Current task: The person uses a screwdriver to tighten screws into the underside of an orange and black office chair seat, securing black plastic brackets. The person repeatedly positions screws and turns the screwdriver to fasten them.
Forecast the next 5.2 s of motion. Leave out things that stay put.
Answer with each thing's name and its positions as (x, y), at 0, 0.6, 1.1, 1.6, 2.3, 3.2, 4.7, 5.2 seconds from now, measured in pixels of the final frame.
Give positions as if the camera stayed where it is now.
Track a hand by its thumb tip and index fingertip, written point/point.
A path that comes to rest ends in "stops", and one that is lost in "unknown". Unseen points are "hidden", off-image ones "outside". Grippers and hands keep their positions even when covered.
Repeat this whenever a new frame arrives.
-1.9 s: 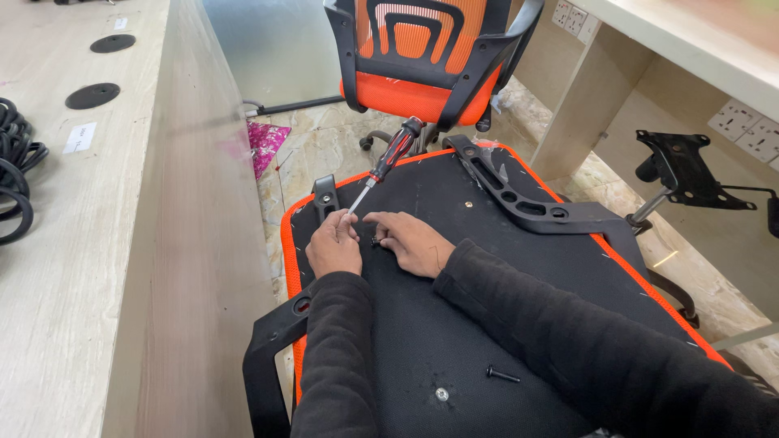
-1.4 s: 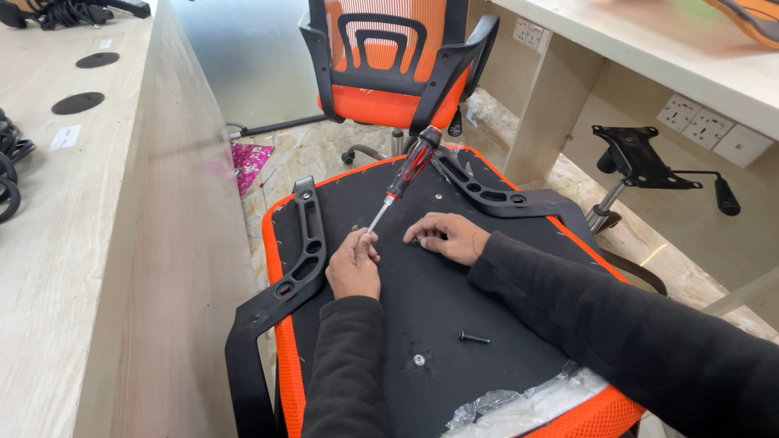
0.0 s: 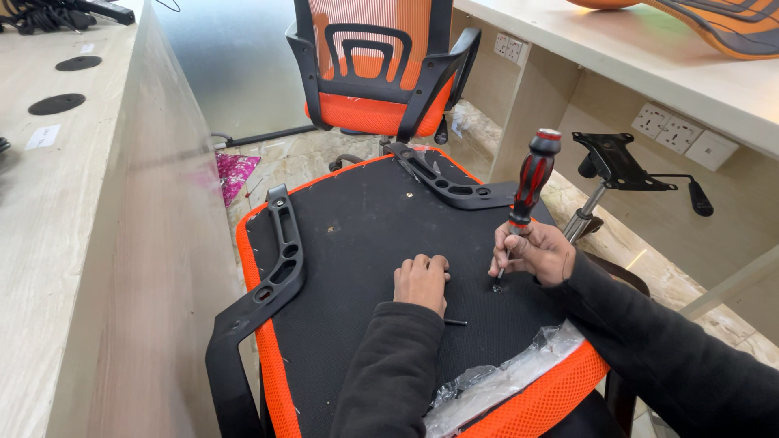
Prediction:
red and black screwdriver: (523, 207) (524, 222) (529, 221) (527, 221) (515, 222) (508, 222) (518, 215) (523, 210)
left hand: (441, 272)/(442, 263) (460, 268)/(465, 255) (506, 280)/(502, 279) (508, 284)/(500, 281) (507, 284)/(498, 282) (507, 284)/(498, 271) stops
right hand: (510, 238)/(502, 247) (511, 254)/(500, 256) (535, 237)/(511, 230) (526, 239)/(515, 220) (500, 265)/(496, 257) (503, 267)/(497, 259) (506, 255)/(500, 247) (507, 252)/(503, 242)

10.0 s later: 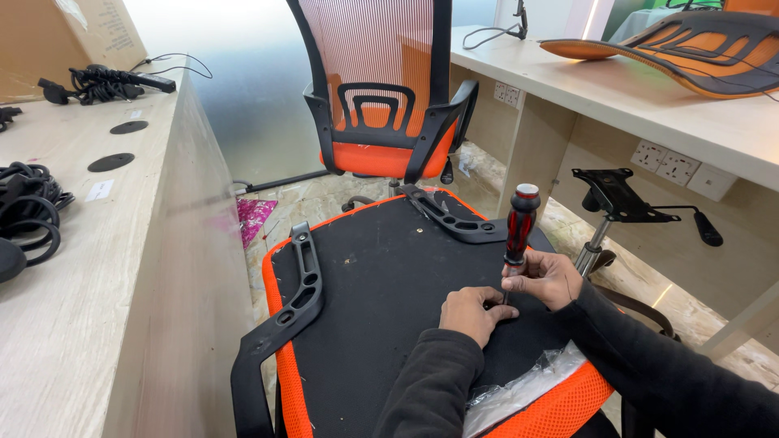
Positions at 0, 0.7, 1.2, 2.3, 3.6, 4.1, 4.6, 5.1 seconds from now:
left hand: (515, 314)/(504, 305) (513, 310)/(507, 301) (512, 309)/(508, 299) (512, 309)/(507, 302) (513, 307)/(500, 298) (511, 305)/(502, 297) (504, 299)/(503, 289) (509, 304)/(507, 297)

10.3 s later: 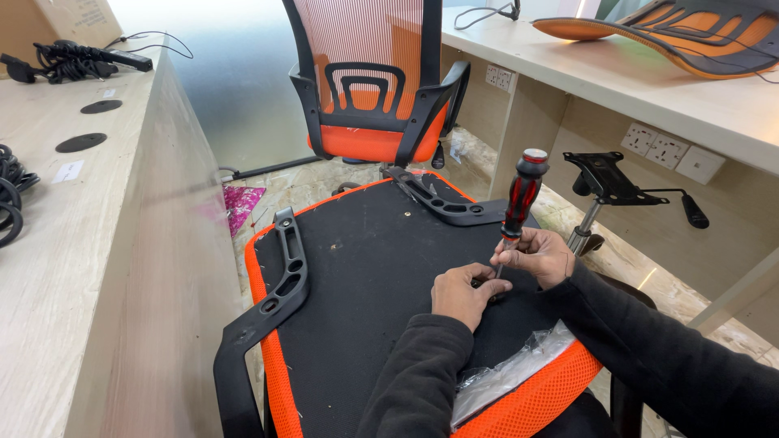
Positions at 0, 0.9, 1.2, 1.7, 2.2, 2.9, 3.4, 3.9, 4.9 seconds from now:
left hand: (505, 286)/(495, 281) (478, 258)/(480, 258) (495, 281)/(498, 271) (501, 284)/(494, 276) (506, 285)/(496, 278) (496, 281)/(497, 273) (501, 283)/(497, 275) (502, 282)/(497, 262) (503, 283)/(497, 274)

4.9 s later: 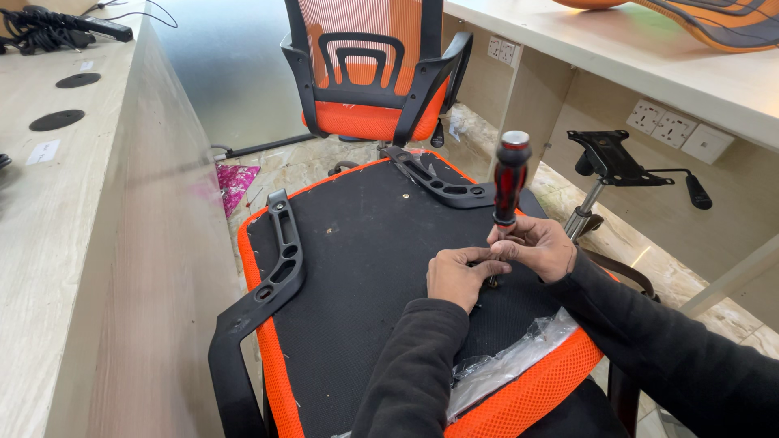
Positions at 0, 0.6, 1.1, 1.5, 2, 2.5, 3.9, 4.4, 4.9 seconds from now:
red and black screwdriver: (505, 204) (507, 203) (508, 201) (514, 204) (518, 204) (516, 209) (514, 206) (514, 199) (543, 194)
left hand: (504, 268)/(498, 258) (505, 265)/(500, 256) (501, 259)/(500, 249) (506, 263)/(498, 247) (508, 266)/(498, 252) (510, 267)/(498, 251) (506, 264)/(500, 253) (514, 269)/(499, 259) (493, 277)/(488, 270)
right hand: (500, 247)/(495, 240) (502, 244)/(494, 235) (507, 240)/(494, 233) (507, 239)/(500, 233) (506, 240)/(501, 232) (502, 248)/(502, 232) (505, 242)/(498, 236) (504, 241)/(498, 237) (518, 227)/(509, 232)

